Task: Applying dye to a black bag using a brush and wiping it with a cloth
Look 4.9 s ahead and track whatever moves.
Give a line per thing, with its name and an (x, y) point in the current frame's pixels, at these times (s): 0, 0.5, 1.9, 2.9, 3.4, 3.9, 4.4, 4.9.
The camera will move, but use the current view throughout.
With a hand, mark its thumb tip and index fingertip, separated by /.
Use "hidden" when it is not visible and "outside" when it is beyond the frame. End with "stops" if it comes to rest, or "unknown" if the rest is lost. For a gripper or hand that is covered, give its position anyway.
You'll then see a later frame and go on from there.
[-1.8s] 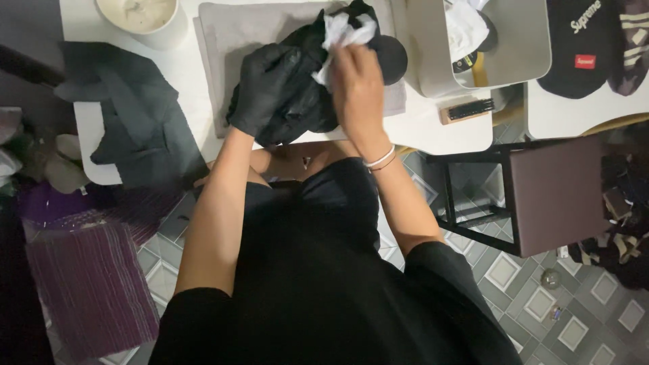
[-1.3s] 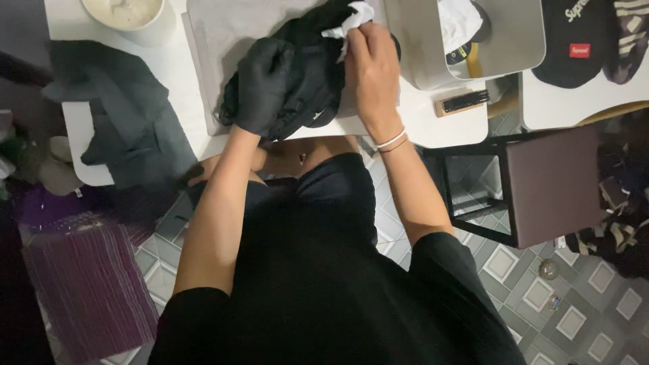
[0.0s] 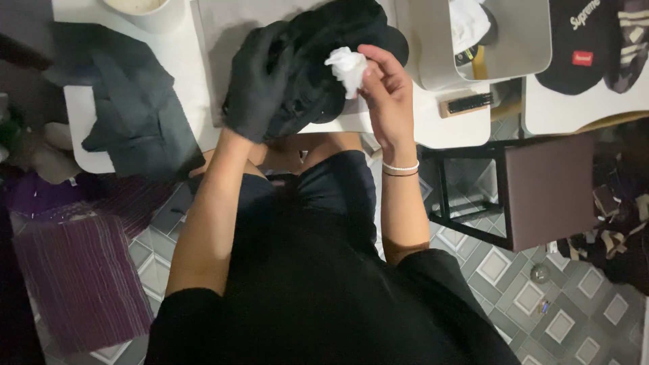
small white wipe: (347, 69) (324, 104) (325, 54) (333, 77) (301, 96) (321, 80) (382, 41) (394, 39)
left hand: (287, 47)/(289, 29) (253, 106)/(245, 99) (267, 110)/(269, 104) (263, 110)/(261, 102) (263, 112)/(267, 101) (271, 115)/(272, 108) (269, 120)/(269, 118) (270, 120)/(270, 110)
right hand: (363, 72)/(358, 55) (326, 92)/(330, 81) (330, 67)/(324, 59) (337, 83)/(331, 81) (307, 104)/(305, 105) (332, 87)/(325, 76) (378, 56)/(374, 52) (391, 54)/(387, 47)

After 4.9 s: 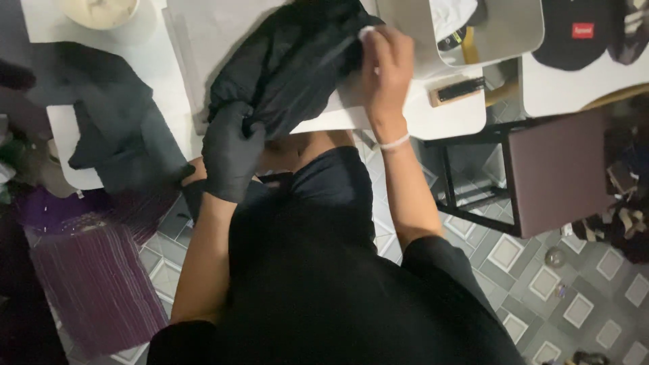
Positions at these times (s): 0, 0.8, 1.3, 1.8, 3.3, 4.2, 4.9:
black fabric bag: (289, 63) (303, 61) (299, 59) (293, 68) (261, 70) (265, 62) (265, 72)
small white wipe: (366, 34) (329, 53) (289, 97) hidden (411, 97) stops
left hand: (251, 126)/(251, 116) (292, 48)/(293, 53) (286, 49)/(287, 54) (274, 41)/(282, 33) (221, 57)/(206, 15) (284, 95)/(227, 42) (294, 138)/(297, 111)
right hand: (366, 50)/(363, 43) (338, 60)/(335, 58) (296, 100)/(291, 100) (416, 106)/(422, 89) (312, 98)/(330, 82) (292, 109)/(306, 67) (309, 142)/(323, 119)

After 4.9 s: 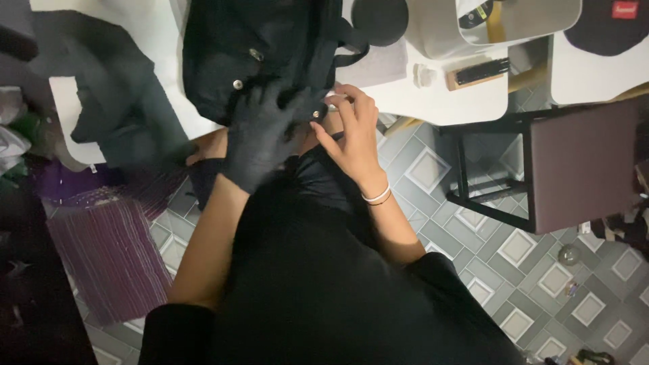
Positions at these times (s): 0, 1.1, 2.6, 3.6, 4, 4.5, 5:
black fabric bag: (266, 46) (262, 51) (262, 35) (266, 26) (264, 23) (263, 28) (266, 24)
left hand: (296, 118)/(300, 89) (306, 130)/(288, 112) (306, 81)/(310, 64) (308, 63)/(304, 69) (307, 66)/(302, 65) (316, 21)/(308, 15) (320, 36)/(307, 3)
right hand: (312, 123)/(326, 98) (288, 108)/(292, 109) (320, 22)/(324, 28) outside outside/(333, 9) (342, 11)/(349, 3) (334, 13)/outside

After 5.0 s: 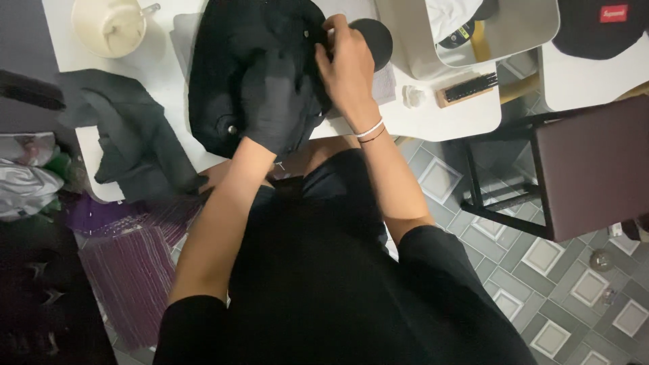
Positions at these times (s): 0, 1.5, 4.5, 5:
black fabric bag: (258, 66) (269, 92) (238, 89) (224, 87)
dark grey cloth: (132, 132) (132, 132) (132, 132) (133, 167)
left hand: (308, 71)/(294, 44) (219, 91)/(220, 75) (215, 120)/(209, 115) (212, 128)/(207, 119)
right hand: (318, 50)/(326, 31) (300, 114)/(325, 100) unknown

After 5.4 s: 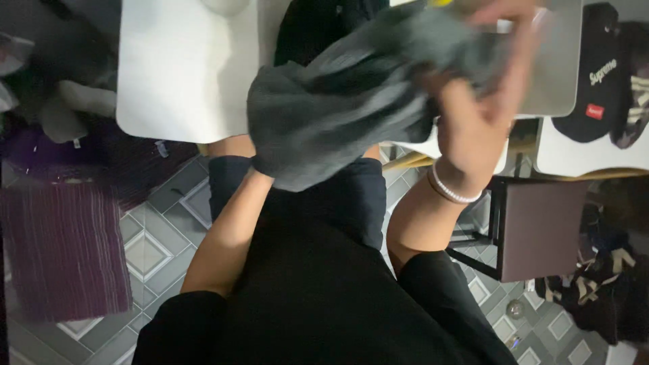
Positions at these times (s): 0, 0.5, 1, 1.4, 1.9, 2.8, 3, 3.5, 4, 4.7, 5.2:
black fabric bag: (322, 30) (342, 45) (352, 57) (348, 64) (330, 72) (338, 72) (330, 74) (330, 67) (343, 63) (335, 70) (339, 66)
dark grey cloth: (350, 96) (319, 93) (359, 131) (352, 116) (344, 100) (343, 111) (336, 116) (333, 104) (349, 103) (337, 106) (334, 110)
left hand: (302, 87)/(297, 74) (301, 84)/(295, 61) (360, 114)/(356, 110) (387, 62)/(396, 21) (371, 36)/(379, 10) (358, 54)/(363, 20) (363, 37)/(366, 12) (360, 19)/(365, 7) (356, 53)/(352, 19) (349, 39)/(352, 8) (335, 74)/(345, 39)
right hand: (423, 73)/(472, 23) (325, 109)/(330, 103) (332, 73)/(324, 71) (353, 58)/(333, 52) (376, 48)/(342, 32) (391, 53)/(354, 29) (373, 56)/(340, 36) (363, 51)/(337, 40) (391, 53)/(352, 30) (369, 45)/(344, 36) (382, 55)/(362, 37)

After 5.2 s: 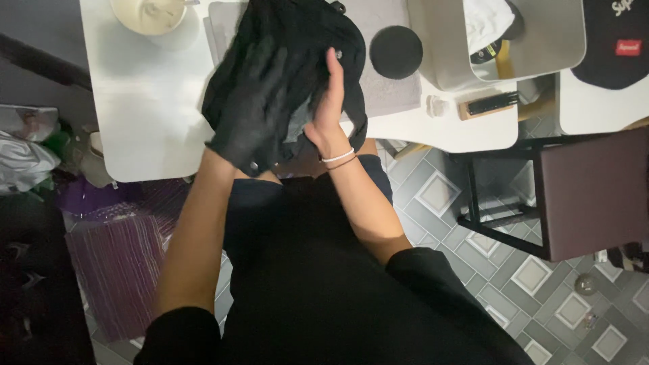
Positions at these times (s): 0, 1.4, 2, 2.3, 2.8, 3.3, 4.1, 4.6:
black fabric bag: (288, 76) (278, 72) (278, 69) (272, 70) (278, 70) (279, 72) (278, 73) (280, 64)
dark grey cloth: (299, 120) hidden (309, 110) (300, 102) (301, 115) hidden hidden hidden
left hand: (283, 86)/(284, 49) (316, 100)/(289, 49) (300, 127)/(269, 85) (295, 112)/(271, 83) (300, 124)/(281, 104) (282, 93)/(256, 84) (281, 102)/(269, 80) (287, 112)/(273, 84)
right hand: (331, 53)/(310, 39) (334, 48)/(291, 45) (308, 96)/(326, 105) (294, 119)/(297, 107) (297, 109)/(295, 99) (299, 122)/(299, 107) (291, 120)/(285, 109) (287, 106)/(292, 97)

